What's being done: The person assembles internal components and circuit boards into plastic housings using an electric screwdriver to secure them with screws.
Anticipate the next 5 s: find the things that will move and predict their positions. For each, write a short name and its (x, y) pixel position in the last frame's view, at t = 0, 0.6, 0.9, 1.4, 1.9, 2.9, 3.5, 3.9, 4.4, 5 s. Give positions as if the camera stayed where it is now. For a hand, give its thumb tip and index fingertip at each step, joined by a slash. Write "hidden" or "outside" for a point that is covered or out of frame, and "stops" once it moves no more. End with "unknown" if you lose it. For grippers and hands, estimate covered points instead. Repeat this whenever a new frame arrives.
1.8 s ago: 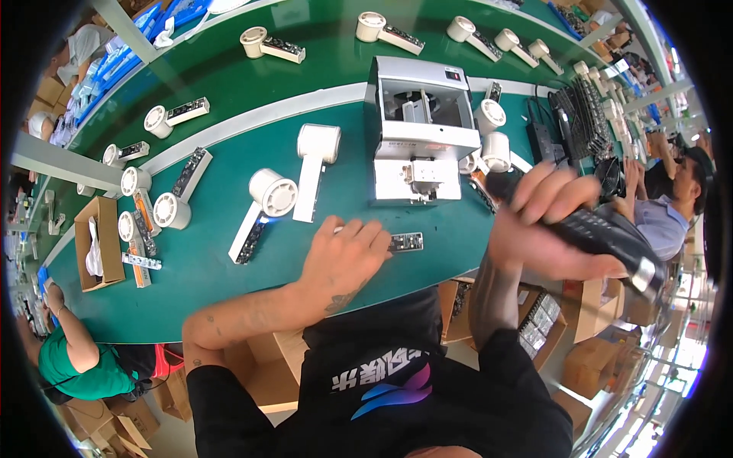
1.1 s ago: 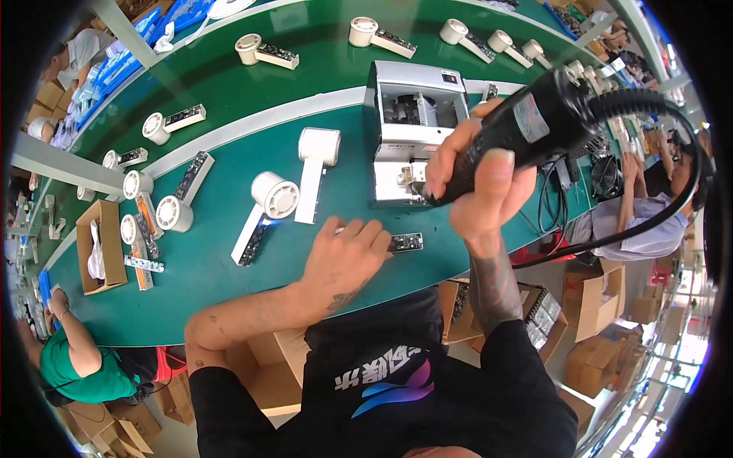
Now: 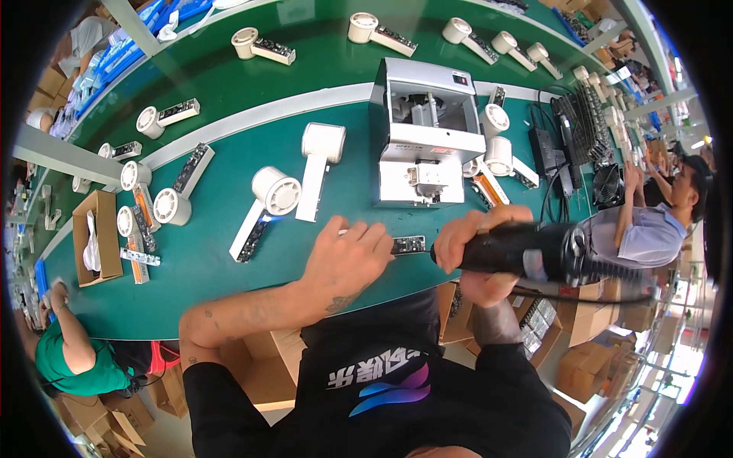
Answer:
black electric screwdriver: (521, 251) (507, 168) (472, 176) (468, 189) (470, 194) (563, 155) (479, 207) (449, 229) (532, 263) (475, 238)
white handheld fan housing: (394, 245) (374, 247) (366, 249) (365, 249) (365, 250) (375, 250) (366, 253) (360, 251) (337, 268) (278, 71)
left hand: (385, 260)/(375, 251) (357, 271)/(351, 219) (354, 273)/(345, 226) (353, 272)/(341, 234) (352, 275)/(344, 229) (352, 273)/(339, 237) (354, 274)/(345, 232) (352, 270)/(341, 234) (325, 263)/(317, 228) (240, 63)/(247, 49)
right hand: (528, 284)/(498, 206) (505, 193)/(469, 125) (458, 220)/(423, 140) (450, 241)/(420, 152) (473, 236)/(431, 148) (603, 187)/(538, 88) (476, 258)/(435, 159) (418, 282)/(407, 193) (573, 296)/(534, 225) (511, 229)/(484, 213)

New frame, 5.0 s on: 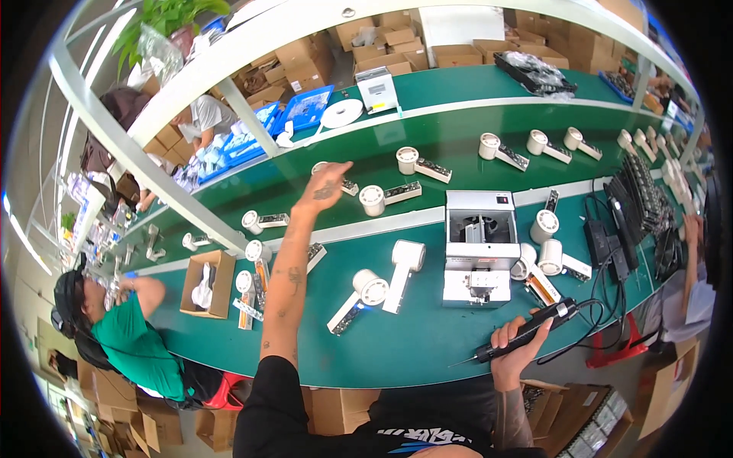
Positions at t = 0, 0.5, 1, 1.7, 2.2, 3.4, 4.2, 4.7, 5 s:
black electric screwdriver: (523, 332) (519, 330) (542, 246) (516, 276) (510, 299) (512, 320) (519, 252) (480, 278) (473, 291)
white handheld fan housing: (340, 182) (327, 168) (433, 335) stops
left hand: (350, 184)/(355, 173) (326, 175)/(326, 160) (427, 342)/(452, 329) (429, 343)/(449, 325) (428, 341)/(450, 323) (430, 344)/(452, 327) (429, 351)/(434, 310) (422, 353)/(423, 314) (422, 355)/(425, 317)
right hand: (554, 322)/(532, 310) (549, 322)/(527, 309) (554, 276)/(527, 212) (524, 299)/(504, 252) (507, 328)/(487, 276) (521, 347)/(498, 294) (527, 275)/(506, 225) (478, 305)/(462, 259) (462, 323)/(449, 275)

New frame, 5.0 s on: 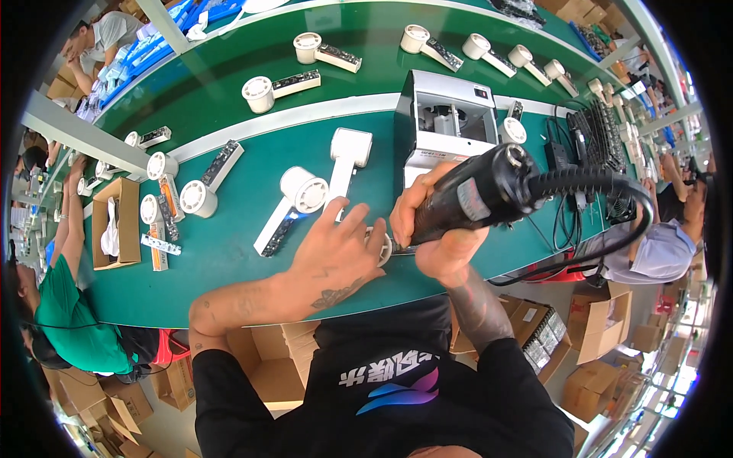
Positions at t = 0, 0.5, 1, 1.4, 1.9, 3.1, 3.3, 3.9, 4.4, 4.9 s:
black electric screwdriver: (467, 197) (544, 143) (490, 195) (472, 215) (479, 255) (531, 263) (487, 242) (429, 246) (414, 265) (423, 252)
white handheld fan housing: (389, 246) (398, 247) (389, 247) (386, 249) (376, 256) (197, 108) stops
white handheld fan housing: (324, 52) (324, 52) (324, 52) (324, 52) (324, 52) (359, 68) (385, 209) (388, 261) (382, 255) (405, 259)
left hand: (376, 273)/(376, 226) (375, 271)/(377, 225) (379, 270)/(378, 224) (377, 271)/(376, 225) (363, 266)/(362, 229) (344, 88)/(357, 69) (350, 211)/(372, 191) (368, 280)/(392, 250) (373, 274)/(386, 259) (371, 274)/(390, 254)
right hand: (467, 244)/(421, 172) (573, 178)/(521, 106) (529, 239)/(452, 157) (484, 264)/(435, 181) (523, 304)/(465, 220) (529, 267)/(515, 236) (445, 260)/(465, 233) (409, 272)/(431, 245) (409, 280)/(425, 248) (427, 266)/(439, 237)

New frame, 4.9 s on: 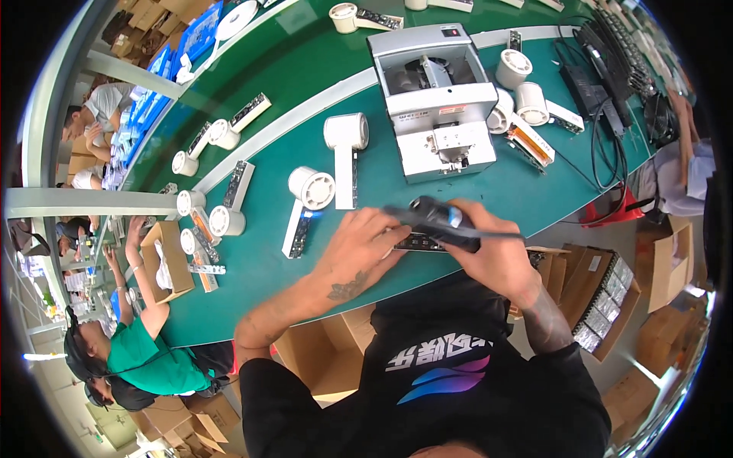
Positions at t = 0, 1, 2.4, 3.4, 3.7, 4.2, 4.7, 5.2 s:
black electric screwdriver: (442, 223) (544, 129) (550, 133) (594, 137) (505, 77) (536, 169) (549, 197) (540, 213)
left hand: (395, 256)/(408, 233) (414, 245)/(425, 223) stops
right hand: (451, 238)/(455, 204) (548, 163)/(495, 95) (570, 195)/(501, 67) (665, 195)/(551, 48) (522, 107)/(466, 46) (579, 206)/(507, 124) (599, 239)/(524, 144) (569, 263)/(515, 176)

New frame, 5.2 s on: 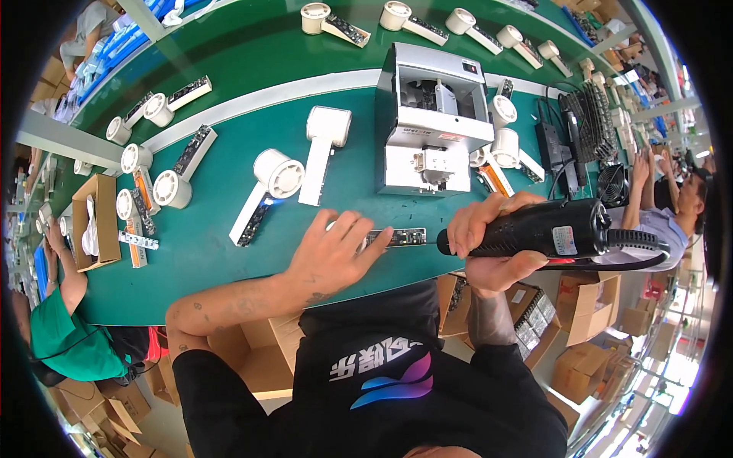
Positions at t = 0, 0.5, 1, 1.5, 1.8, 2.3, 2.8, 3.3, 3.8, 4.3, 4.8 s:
black electric screwdriver: (525, 230) (560, 149) (496, 173) (503, 186) (583, 124) (542, 127) (501, 181) (481, 177) (473, 192) (589, 166) (537, 182)
left hand: (370, 252)/(386, 231) (386, 256)/(401, 225) (368, 262)/(362, 213) stops
right hand: (550, 267)/(503, 200) (585, 187)/(528, 100) (505, 225)/(442, 133) (539, 233)/(470, 130) (641, 231)/(614, 119) (556, 149)/(506, 82) (511, 240)/(456, 126) (484, 232)/(438, 134) (460, 247)/(422, 154) (627, 222)/(568, 95) (586, 231)/(507, 125)

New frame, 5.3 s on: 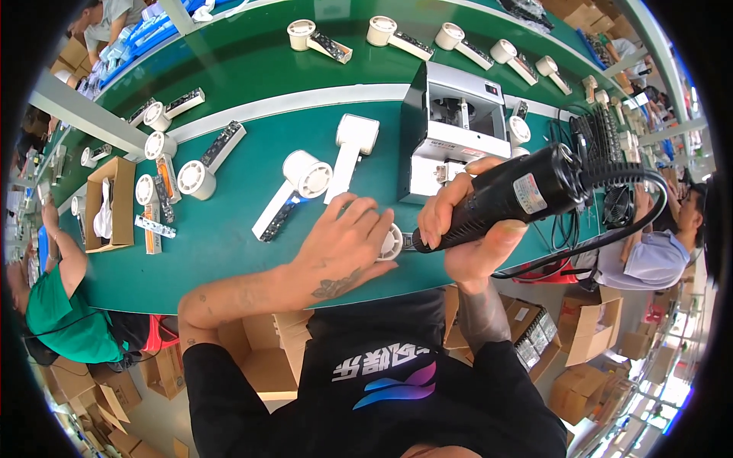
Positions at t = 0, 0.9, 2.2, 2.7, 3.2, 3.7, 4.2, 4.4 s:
black electric screwdriver: (502, 198) (504, 210) (521, 256) (507, 252) (506, 262) (579, 153) (538, 193) (525, 186)
white handheld fan housing: (402, 242) (404, 243) (229, 80) stops
white handheld fan housing: (317, 40) (317, 40) (306, 46) (305, 52) (306, 43) (421, 239) (410, 230) (407, 233)
left hand: (388, 265)/(390, 215) (389, 266)/(390, 216) (285, 65)/(300, 40) (302, 64)/(307, 56) (298, 61)/(301, 50) (378, 251)/(379, 243) (380, 247)/(384, 233) (379, 249)/(379, 242)
right hand: (524, 235)/(466, 158) (534, 248)/(473, 171) (559, 255)/(529, 222) (542, 250)/(511, 228) (548, 253)/(515, 230) (601, 193)/(542, 117) (564, 224)/(507, 157) (548, 215)/(493, 154)

